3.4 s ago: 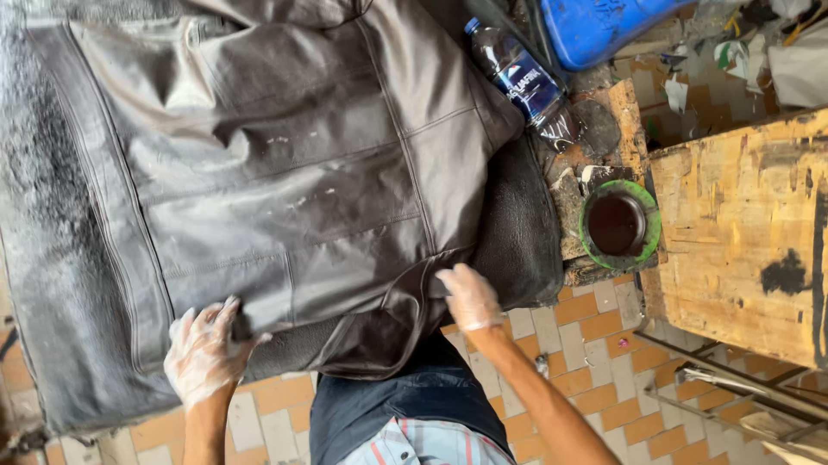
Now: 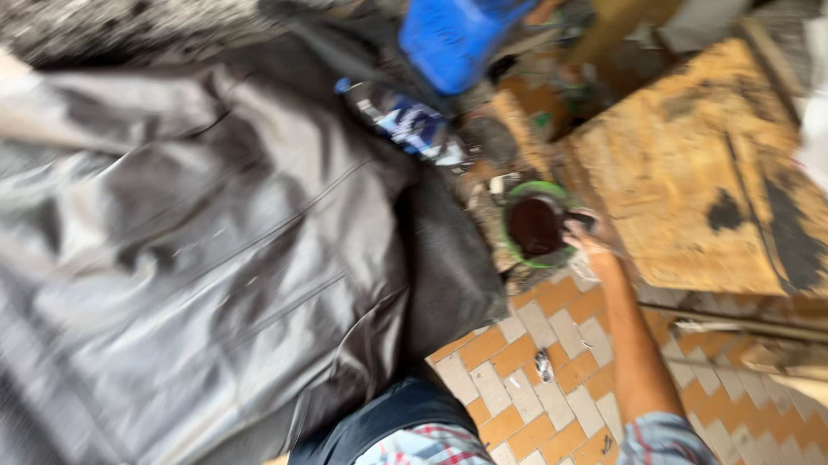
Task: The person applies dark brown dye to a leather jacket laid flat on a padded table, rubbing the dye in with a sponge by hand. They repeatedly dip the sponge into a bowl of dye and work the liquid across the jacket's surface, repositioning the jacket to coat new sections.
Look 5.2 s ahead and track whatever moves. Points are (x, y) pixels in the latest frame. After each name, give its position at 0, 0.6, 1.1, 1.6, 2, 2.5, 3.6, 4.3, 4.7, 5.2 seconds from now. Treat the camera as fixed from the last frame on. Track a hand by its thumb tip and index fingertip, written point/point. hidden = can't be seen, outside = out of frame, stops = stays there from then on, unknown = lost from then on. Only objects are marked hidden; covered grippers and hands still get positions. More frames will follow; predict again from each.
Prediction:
dark brown leather jacket: (207, 245) (243, 254) (251, 250) (243, 256) (241, 259) (244, 269) stops
small dark sponge: (581, 223) (333, 309) (361, 278) (349, 277) (246, 335) (224, 325) (267, 254) (320, 232) (351, 239) (352, 268)
left hand: (141, 417)/(127, 434) outside (151, 453)/outside (148, 457)/outside (103, 382)/(96, 397) (116, 392)/(108, 419) (115, 397)/(108, 424) (110, 388)/(111, 413) (110, 386)/(114, 405) (104, 389)/(109, 407)
right hand: (562, 221)/(569, 207) (330, 317)/(323, 303) (358, 276)/(348, 270) (349, 272)/(339, 267) (249, 338)/(244, 331) (233, 323)/(218, 321) (268, 257)/(261, 258) (330, 227)/(325, 224) (346, 244)/(338, 244) (351, 266)/(344, 264)

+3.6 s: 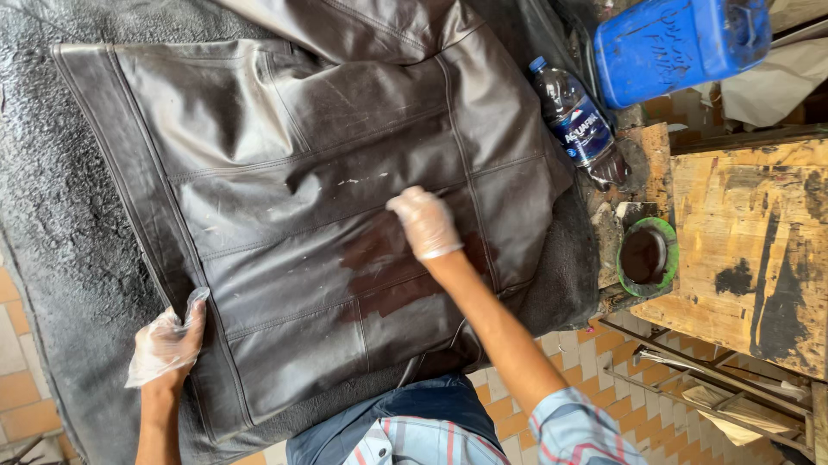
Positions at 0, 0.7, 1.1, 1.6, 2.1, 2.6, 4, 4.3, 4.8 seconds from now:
small dark sponge: (402, 208) (447, 199) (473, 216) (467, 244) (452, 284) (454, 301) (391, 361) (398, 349) (363, 353)
left hand: (202, 305)/(185, 329) (202, 295)/(191, 319) (204, 294)/(196, 312) (199, 296)/(194, 313) (196, 286)/(187, 311) (205, 283)/(187, 311) (225, 324)/(235, 335) (233, 333)/(233, 328) (238, 338)/(228, 327)
right hand: (403, 212)/(394, 210) (459, 198)/(454, 193) (466, 219)/(458, 216) (467, 242)/(459, 238) (466, 281)/(460, 280) (459, 303)/(453, 302) (404, 356)/(404, 349) (398, 349)/(398, 344) (381, 345)/(380, 339)

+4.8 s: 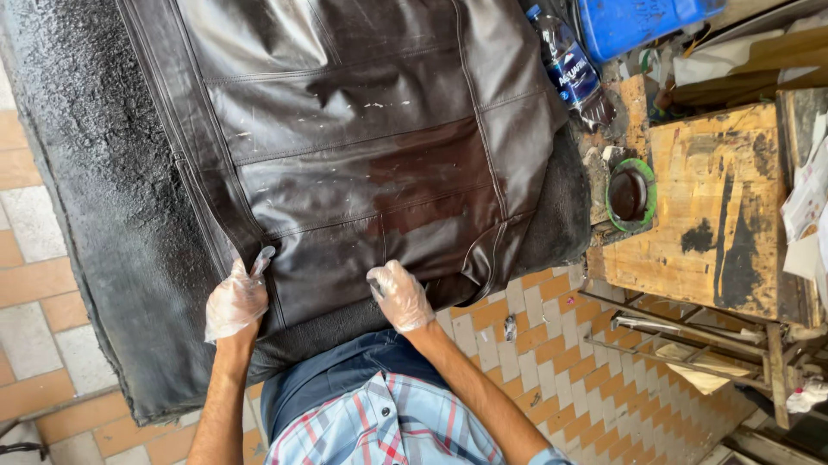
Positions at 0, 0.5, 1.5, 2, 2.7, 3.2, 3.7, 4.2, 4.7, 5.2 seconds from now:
small dark sponge: (379, 284) (406, 249) (375, 240) (317, 207) (296, 207) (307, 183) (309, 172) (572, 224) (632, 235) (629, 198)
left hand: (255, 273)/(243, 264) (251, 273)/(242, 267) (244, 282)/(236, 280) (225, 217)/(208, 247) (111, 246)/(109, 250) (232, 197)/(220, 212) (226, 194)/(215, 210) (217, 249)/(188, 256) unknown
right hand: (396, 277)/(395, 270) (402, 261)/(399, 247) (376, 247)/(373, 238) (313, 215)/(311, 200) (307, 219)/(295, 208) (318, 185)/(306, 181) (320, 173)/(307, 169) (554, 219)/(564, 207) (624, 233)/(639, 225) (623, 195)/(636, 185)

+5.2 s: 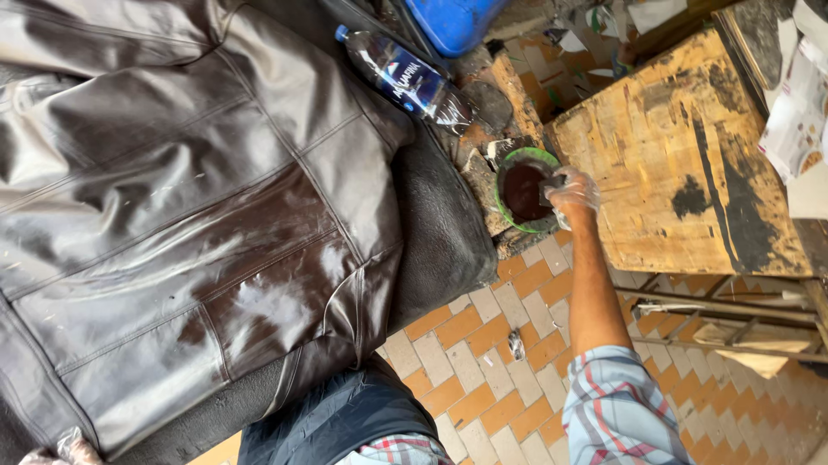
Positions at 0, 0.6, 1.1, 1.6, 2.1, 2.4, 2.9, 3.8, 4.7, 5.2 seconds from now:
dark brown leather jacket: hidden (164, 223) (140, 230) (148, 228) (160, 222) (165, 223) (165, 227) (147, 230) (159, 228) (161, 223)
small dark sponge: (551, 189) (456, 230) (84, 393) (66, 400) (166, 290) (45, 322) (63, 354) (227, 308) (382, 303) (556, 224)
right hand: (543, 187)/(555, 172) (442, 231)/(446, 212) (99, 386)/(81, 385) (89, 388)/(70, 387) (160, 305)/(153, 292) (61, 335)/(52, 318) (80, 346)/(65, 340) (237, 322)/(247, 279) (383, 318)/(396, 294) (548, 237)/(565, 207)

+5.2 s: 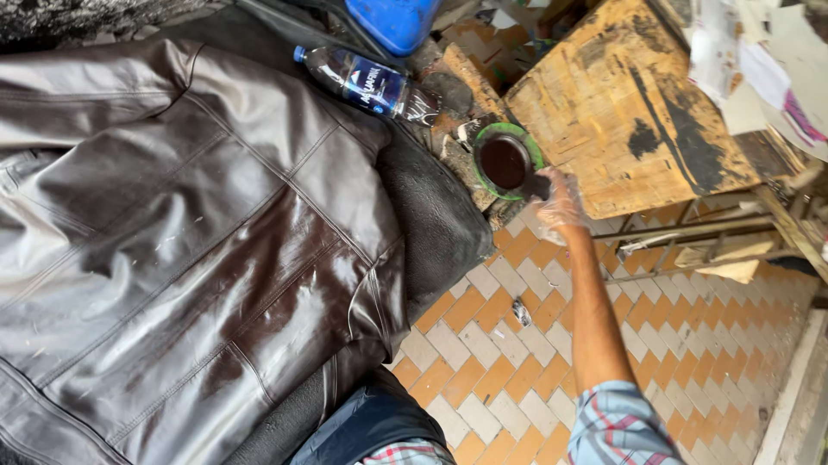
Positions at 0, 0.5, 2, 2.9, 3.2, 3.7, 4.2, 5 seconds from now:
dark brown leather jacket: (176, 268) (169, 270) (164, 279) (173, 278) stops
small dark sponge: (536, 187) (516, 162) (231, 418) (352, 330) outside outside outside outside
right hand: (532, 200)/(540, 170) (516, 164)/(509, 144) (246, 422)/(223, 412) (361, 329)/(340, 320) outside outside outside outside

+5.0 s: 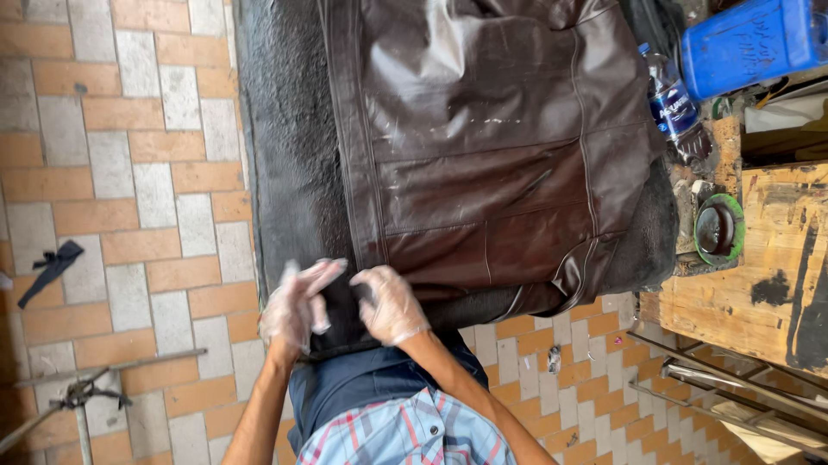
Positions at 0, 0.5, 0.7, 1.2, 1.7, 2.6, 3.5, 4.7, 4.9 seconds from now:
small dark sponge: (362, 292) (377, 259) (422, 241) (466, 217) (523, 203) (370, 203) (401, 182) (375, 209) (410, 221)
left hand: (296, 270)/(331, 263) (265, 282)/(302, 297) (269, 282)/(297, 302) (283, 288)/(310, 304) (356, 307)/(362, 287) (357, 304)/(366, 286) (365, 282)/(368, 271) (348, 183)/(350, 176) (350, 182)/(352, 174)
right hand: (379, 297)/(371, 276) (378, 268)/(377, 245) (418, 245)/(417, 224) (465, 223)/(459, 206) (526, 202)/(514, 198) (386, 210)/(370, 194) (403, 187)/(389, 175) (375, 217)/(375, 202) (404, 227)/(403, 214)

